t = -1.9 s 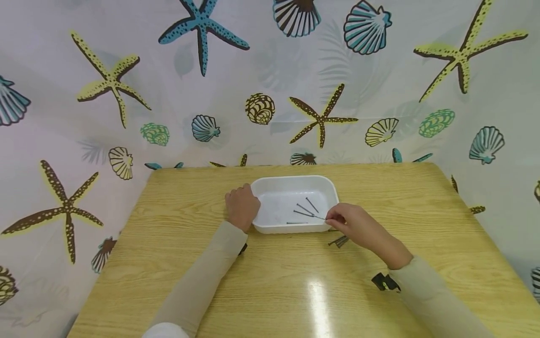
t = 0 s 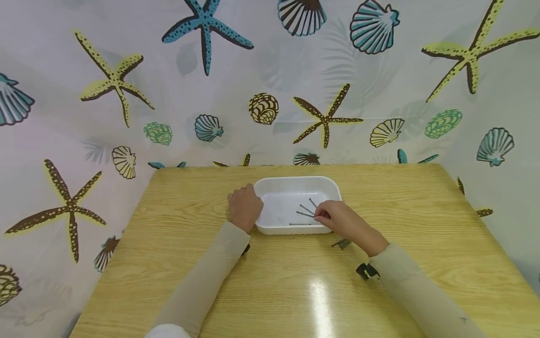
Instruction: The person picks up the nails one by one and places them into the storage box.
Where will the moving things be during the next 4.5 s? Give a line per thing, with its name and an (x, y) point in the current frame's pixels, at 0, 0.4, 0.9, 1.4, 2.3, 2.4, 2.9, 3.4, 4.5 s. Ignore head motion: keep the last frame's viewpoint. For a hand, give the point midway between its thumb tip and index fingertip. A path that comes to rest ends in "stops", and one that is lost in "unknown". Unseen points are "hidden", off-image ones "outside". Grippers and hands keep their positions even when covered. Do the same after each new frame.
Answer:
right hand: (315, 217) (311, 216) (310, 216) (309, 217) (309, 217) (310, 217) (308, 215) (306, 208) (344, 208)

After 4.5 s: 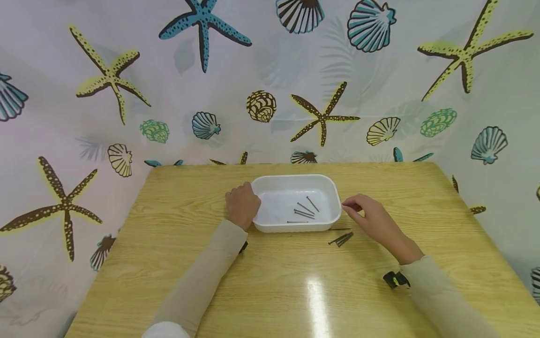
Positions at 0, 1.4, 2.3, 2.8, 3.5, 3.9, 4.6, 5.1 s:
dark metal nail: (340, 229) (336, 229) (334, 229) (334, 229) (340, 227) (342, 226) (345, 203) (340, 200)
right hand: (341, 206) (341, 226) (337, 227) (337, 225) (342, 226) (344, 225) (348, 208) (341, 203)

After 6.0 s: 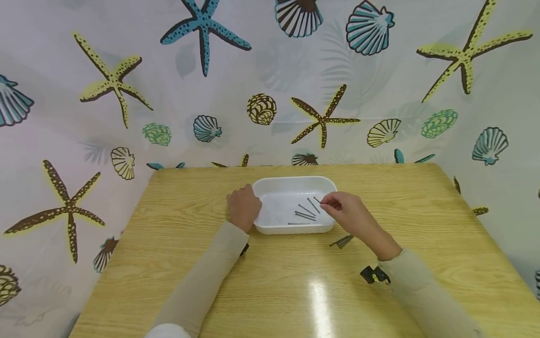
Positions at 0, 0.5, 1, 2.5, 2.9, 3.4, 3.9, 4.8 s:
dark metal nail: (318, 201) (305, 201) (304, 203) (306, 206) stops
right hand: (321, 205) (308, 204) (307, 205) (309, 207) (310, 207) (306, 204) (314, 200) (349, 214)

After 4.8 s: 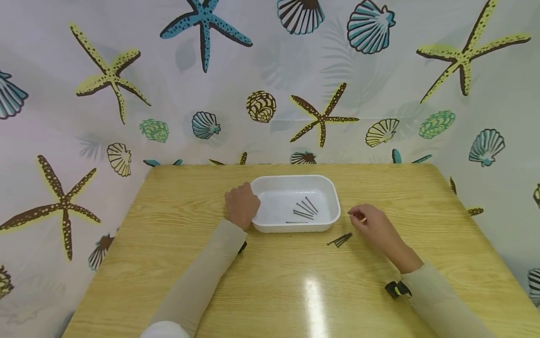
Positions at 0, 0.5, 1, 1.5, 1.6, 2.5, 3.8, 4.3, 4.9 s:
dark metal nail: (342, 238) (342, 238) (341, 239) (342, 241) (343, 241) (345, 236) (350, 235) (350, 221) (344, 211)
right hand: (347, 213) (344, 231) (345, 235) (346, 237) (347, 237) (349, 235) (353, 234) (354, 224) (347, 213)

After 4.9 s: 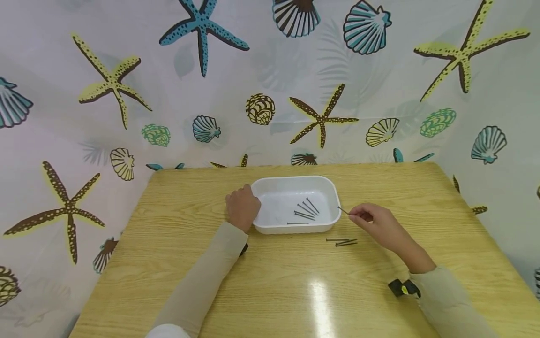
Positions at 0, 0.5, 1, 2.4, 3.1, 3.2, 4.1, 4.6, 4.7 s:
dark metal nail: (343, 211) (329, 208) (317, 206) (297, 214) stops
right hand: (347, 214) (334, 212) (322, 210) (302, 215) stops

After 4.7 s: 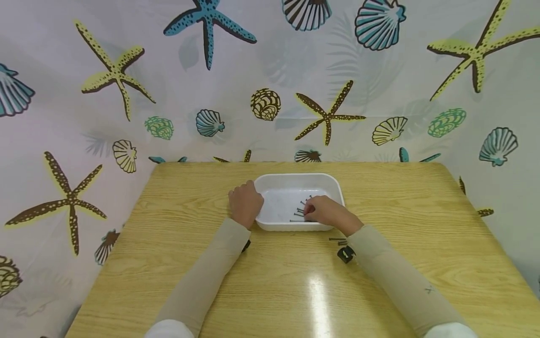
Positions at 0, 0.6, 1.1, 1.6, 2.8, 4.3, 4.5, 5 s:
right hand: (305, 215) (303, 206) (314, 205) (347, 202) (348, 238) stops

